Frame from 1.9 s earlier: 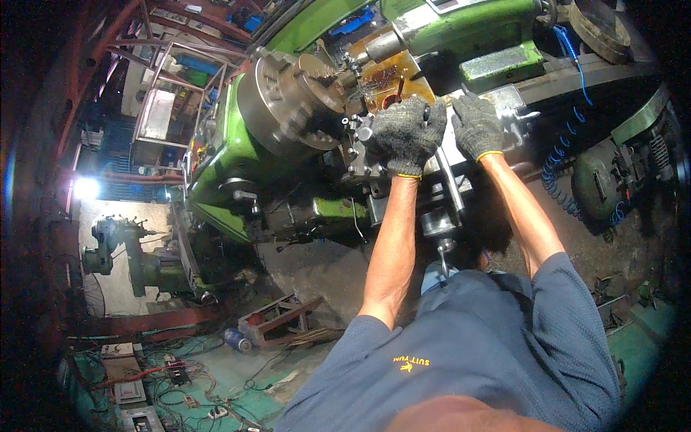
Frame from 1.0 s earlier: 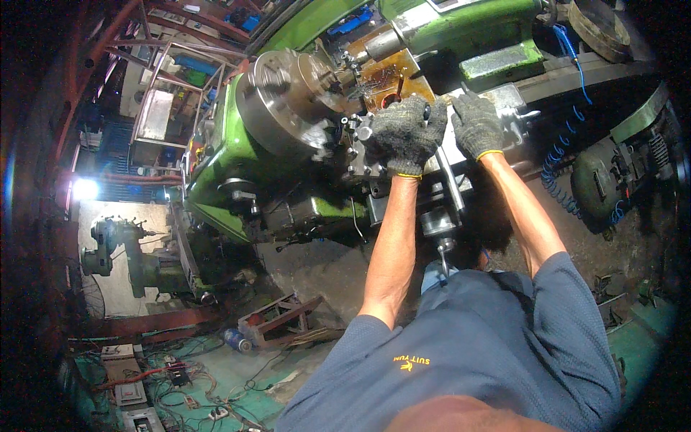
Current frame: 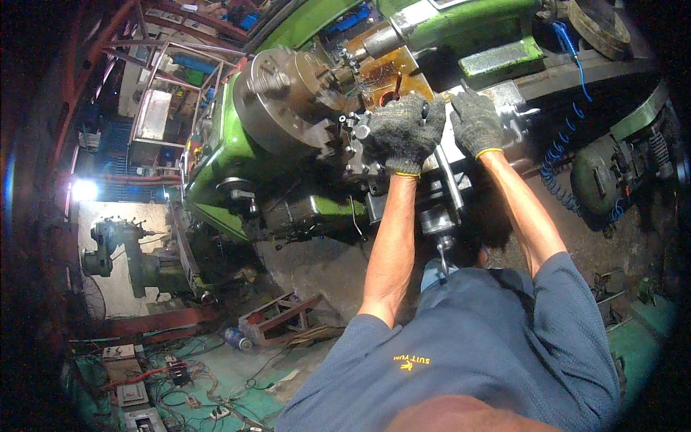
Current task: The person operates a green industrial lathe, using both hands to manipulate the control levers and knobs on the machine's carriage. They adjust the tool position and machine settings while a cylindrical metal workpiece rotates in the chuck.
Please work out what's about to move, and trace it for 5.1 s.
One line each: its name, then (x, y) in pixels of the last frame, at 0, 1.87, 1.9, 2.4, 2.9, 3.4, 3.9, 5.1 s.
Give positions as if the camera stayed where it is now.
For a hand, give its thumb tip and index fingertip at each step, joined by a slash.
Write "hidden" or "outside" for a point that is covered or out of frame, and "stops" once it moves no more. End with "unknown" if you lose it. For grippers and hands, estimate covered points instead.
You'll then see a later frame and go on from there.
blue air blow gun: (563, 37) (563, 37) (563, 37) (563, 37) (563, 37) (562, 50) (597, 72) (390, 64)
tailstock handwheel: (547, 10) outside outside outside outside outside stops
left hand: (437, 100)/(424, 113) (454, 117)/(444, 129) (455, 118)/(447, 129) (460, 139)/(456, 131) (444, 117)/(437, 131) (416, 113)/(410, 117) (404, 119)/(400, 134) (409, 101)/(407, 113)
right hand: (455, 114)/(457, 97) outside outside outside outside (563, 50)/(568, 45) (587, 78)/(586, 74) (412, 72)/(413, 68)

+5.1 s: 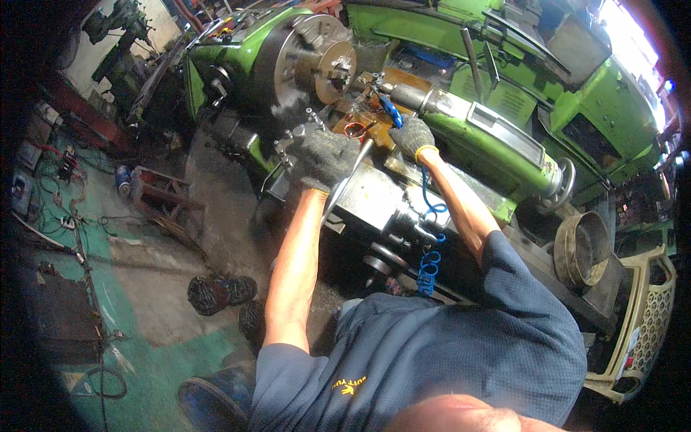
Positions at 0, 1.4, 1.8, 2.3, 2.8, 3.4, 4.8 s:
blue air blow gun: (390, 110) (377, 99) (377, 101) (387, 109) (409, 131) (540, 263) hidden
left hand: (355, 144)/(346, 150) (355, 146)/(342, 158) (352, 150)/(344, 156) (353, 143)/(344, 152) (354, 144)/(345, 150) (345, 148)/(335, 154) (373, 173)/(363, 172)
right hand: (394, 130)/(400, 129) (375, 117)/(381, 122) (371, 117)/(382, 121) (384, 128)/(391, 131) (406, 152)/(413, 150) (524, 262)/(522, 267) (374, 123)/(380, 122)

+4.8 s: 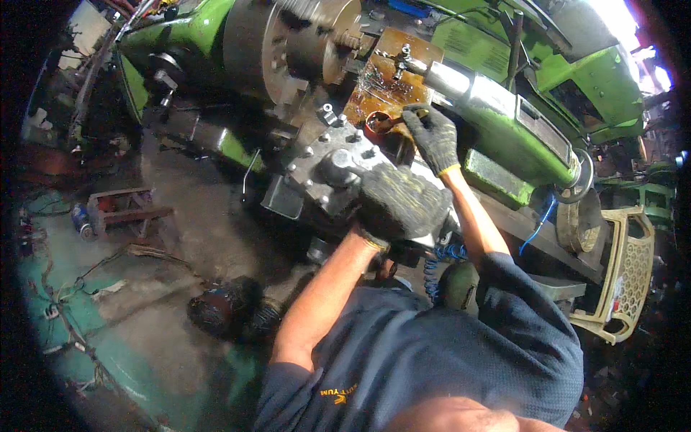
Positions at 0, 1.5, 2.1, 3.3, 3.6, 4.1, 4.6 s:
thin control lever with black knob: (247, 176) (247, 176) (252, 184) hidden hidden (264, 129) (264, 129)
left hand: (435, 199)/(423, 199) (418, 233)/(419, 207) (258, 202)/(255, 206) (347, 188)/(337, 153) (325, 182)/(317, 158) (349, 190)/(347, 167) (351, 196)/(349, 173)
right hand: (405, 114)/(408, 109) (424, 74)/(429, 69) (410, 132)/(423, 121) (521, 197)/(522, 201) (522, 199)/(522, 204) (526, 214)/(525, 218) (525, 216)/(524, 220)

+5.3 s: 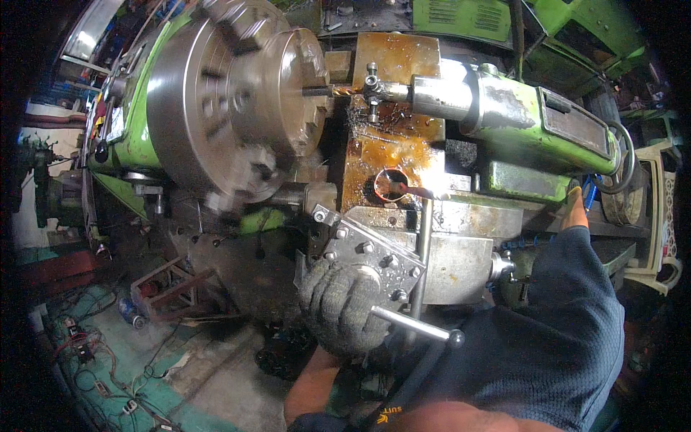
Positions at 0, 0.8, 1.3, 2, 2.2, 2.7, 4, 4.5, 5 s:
left hand: (381, 297)/(373, 279) (376, 293)/(367, 278) (373, 268)/(354, 263) (339, 246)/(323, 241) (337, 242)/(325, 237) (339, 236)/(327, 233) (354, 224)/(339, 219) (356, 228)/(339, 223) (352, 234)/(338, 232)
right hand: (565, 197)/(566, 200) (562, 188)/(562, 189) (560, 188)/(562, 183) (598, 127)/(600, 111) (584, 109)/(582, 97) (584, 105)/(580, 93) (575, 81)/(567, 62) (570, 84)/(568, 69) (570, 82)/(565, 69)

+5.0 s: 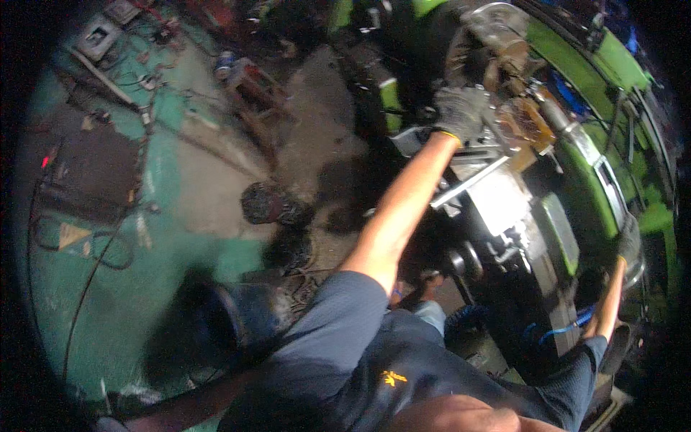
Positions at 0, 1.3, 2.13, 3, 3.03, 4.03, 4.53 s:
left hand: (485, 111)/(478, 106) (481, 109)/(480, 103) (482, 109)/(480, 103) (487, 109)/(478, 103) (487, 109)/(478, 103) (490, 111)/(482, 108) (474, 107)/(464, 102)
right hand: (629, 216)/(632, 213) (631, 219)/(632, 219) (631, 219)/(632, 218) (630, 217)/(632, 217) (630, 218)/(632, 218) (632, 222)/(635, 220) (581, 261)/(578, 249)

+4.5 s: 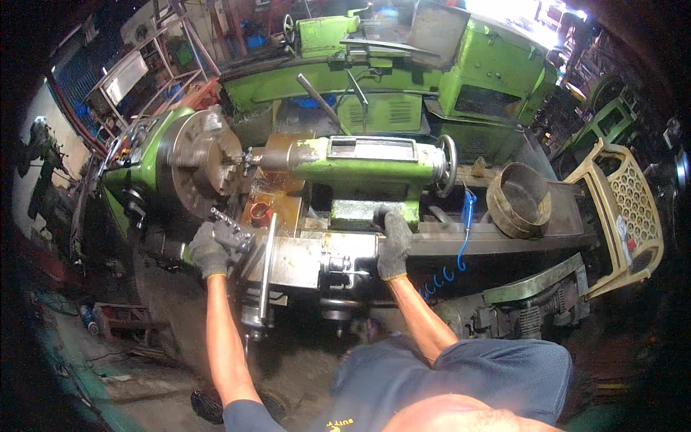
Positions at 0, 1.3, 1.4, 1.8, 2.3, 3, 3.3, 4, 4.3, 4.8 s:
left hand: (222, 227)/(215, 230) (214, 231)/(211, 228) (216, 231)/(213, 228) (222, 229)/(217, 229) (239, 236)/(231, 221) (235, 240)/(226, 222) (213, 246)/(208, 231) (199, 277)/(208, 280) (206, 266)/(205, 270) (208, 268)/(206, 270)
right hand: (391, 217)/(381, 214) (400, 194)/(398, 188) (391, 194)/(389, 187) (303, 257)/(307, 244) (296, 262)/(301, 253) (297, 259)/(302, 248) (302, 254)/(309, 245) (310, 259)/(316, 250) stops

